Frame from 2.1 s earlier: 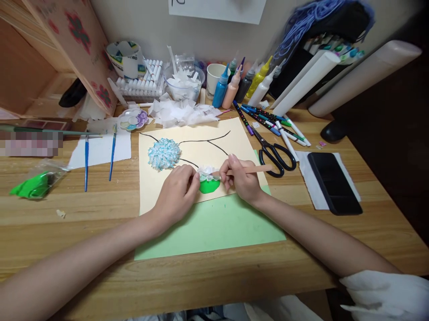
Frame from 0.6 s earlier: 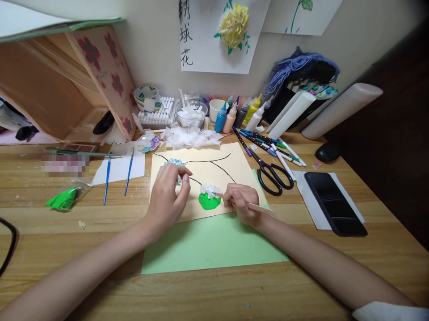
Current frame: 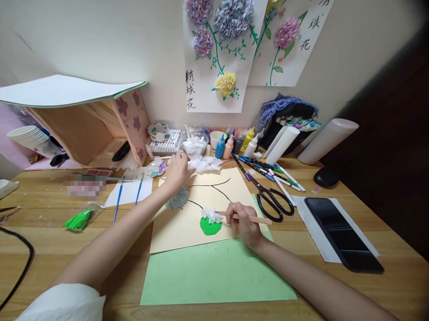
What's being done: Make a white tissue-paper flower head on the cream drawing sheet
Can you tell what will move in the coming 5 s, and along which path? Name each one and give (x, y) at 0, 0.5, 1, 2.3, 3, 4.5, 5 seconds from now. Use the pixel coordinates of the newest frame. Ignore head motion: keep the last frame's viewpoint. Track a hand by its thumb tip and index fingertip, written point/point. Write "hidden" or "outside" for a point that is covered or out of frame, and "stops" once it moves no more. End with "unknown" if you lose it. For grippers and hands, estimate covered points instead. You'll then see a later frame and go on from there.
flat wooden craft stick: (245, 218) (246, 217) (250, 232) (236, 225) (237, 221) (242, 221) (241, 222)
small white tissue piece: hidden (183, 159) (213, 225) (211, 219) (211, 219) hidden hidden
left hand: (192, 168)/(190, 163) (184, 157)/(185, 159) (209, 228)/(209, 231) (206, 220)/(204, 224) (204, 219)/(203, 223) (184, 177)/(184, 174) (177, 162)/(178, 161)
right hand: (235, 203)/(228, 223) (238, 202)/(229, 223) (243, 218)/(235, 240) (223, 212)/(222, 230) (223, 208)/(222, 227) (231, 207)/(226, 226) (231, 209)/(227, 229)

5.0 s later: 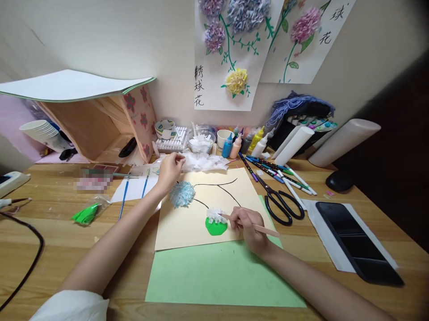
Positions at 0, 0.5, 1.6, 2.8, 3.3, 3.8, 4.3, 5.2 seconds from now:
flat wooden craft stick: (249, 225) (240, 239) (239, 233) (241, 235) (247, 233) (242, 225) (246, 228) (241, 236)
small white tissue piece: (184, 162) (205, 211) (209, 232) stops
left hand: (183, 160)/(184, 159) (199, 204)/(200, 207) (212, 223)/(209, 230) (210, 226)/(205, 221) (204, 230)/(203, 230) stops
right hand: (239, 210)/(234, 231) (227, 229)/(227, 244) (226, 223)/(225, 235) (227, 222)/(228, 239) (233, 217)/(233, 238) (231, 210)/(231, 232) (233, 213)/(230, 235) (228, 224)/(228, 243)

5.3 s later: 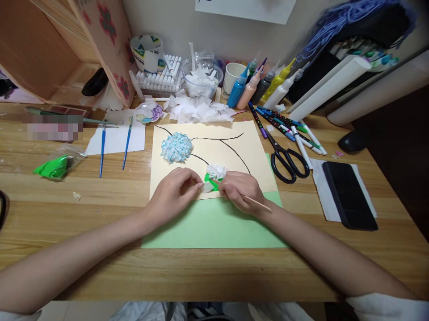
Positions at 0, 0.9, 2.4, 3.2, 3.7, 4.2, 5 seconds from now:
flat wooden craft stick: (240, 195) (251, 198) (238, 187) (249, 189) (256, 166) (256, 168) (254, 169)
small white tissue piece: (208, 186) (213, 175) (212, 173) (217, 174) hidden hidden hidden
left hand: (202, 184)/(200, 186) (207, 170)/(208, 168) (207, 173)/(208, 173) (201, 171)/(208, 166) (179, 117)/(176, 117) (175, 101)/(175, 106) (181, 103)/(180, 104)
right hand: (225, 185)/(224, 199) (237, 184)/(230, 197) (226, 174)/(225, 192) (241, 174)/(234, 194) (251, 147)/(239, 174) (249, 149)/(238, 176) (247, 151)/(235, 177)

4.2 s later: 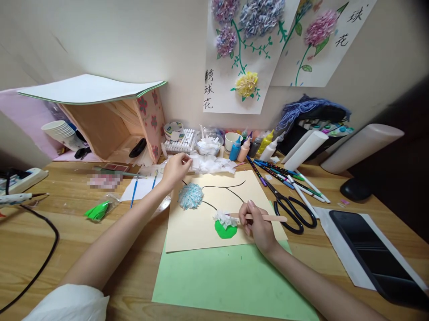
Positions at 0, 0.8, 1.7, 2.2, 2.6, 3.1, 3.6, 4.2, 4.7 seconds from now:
flat wooden craft stick: (257, 217) (256, 218) (256, 219) (258, 233) (251, 238) (252, 233) (250, 232) (258, 237) (255, 241)
small white tissue piece: hidden hidden (204, 163) (212, 181) (221, 221) (215, 229) (225, 236) (223, 224) (224, 230)
left hand: (191, 160)/(191, 163) (196, 161)/(195, 161) (206, 164)/(206, 166) (205, 180)/(205, 180) (214, 216)/(216, 218) (210, 221)/(209, 227) (220, 229)/(220, 233) (218, 215)/(217, 218) (217, 223)/(216, 226)
right hand: (248, 199)/(243, 223) (247, 201)/(241, 225) (248, 203)/(242, 226) (245, 216)/(240, 239) (237, 225)/(234, 243) (239, 219)/(236, 238) (236, 221)/(234, 239) (246, 223)/(241, 241) (241, 226)/(238, 245)

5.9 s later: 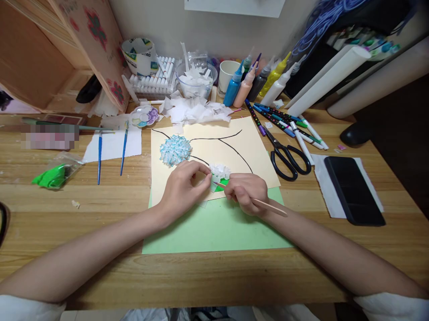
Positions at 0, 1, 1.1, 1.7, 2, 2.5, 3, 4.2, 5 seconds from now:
flat wooden craft stick: (249, 198) (244, 186) (246, 188) (244, 187) (244, 185) (246, 187) (243, 187) (239, 187) (239, 184)
left hand: (207, 176)/(211, 177) (208, 173)/(209, 175) (207, 173)/(209, 175) (208, 172)/(208, 173) (207, 169)/(206, 172) (199, 187)/(193, 189) (195, 195)/(194, 197) (206, 171)/(206, 169) (205, 172)/(206, 171)
right hand: (235, 187)/(231, 204) (229, 173)/(226, 192) (230, 174)/(227, 191) (230, 172)/(228, 192) (229, 171)/(229, 191) (233, 174)/(231, 192) (232, 178)/(226, 193) (227, 178)/(224, 194) (226, 175)/(224, 191)

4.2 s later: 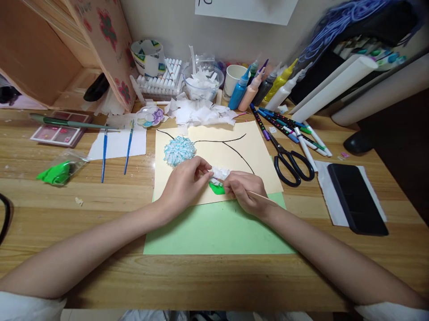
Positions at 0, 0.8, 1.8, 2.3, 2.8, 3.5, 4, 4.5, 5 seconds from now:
flat wooden craft stick: (244, 191) (244, 188) (245, 188) (265, 191) (268, 159) (259, 163) stops
left hand: (211, 174)/(210, 172) (210, 175)/(210, 173) (209, 175)/(210, 175) (203, 172)/(205, 172) (203, 167)/(203, 160) (183, 130)/(175, 130) (177, 127)/(172, 129) (175, 126)/(172, 128) (174, 129)/(173, 132)
right hand: (232, 182)/(228, 197) (231, 179)/(228, 194) (231, 177)/(229, 194) (258, 172)/(245, 195) (272, 140)/(257, 160) (259, 145)/(245, 160) stops

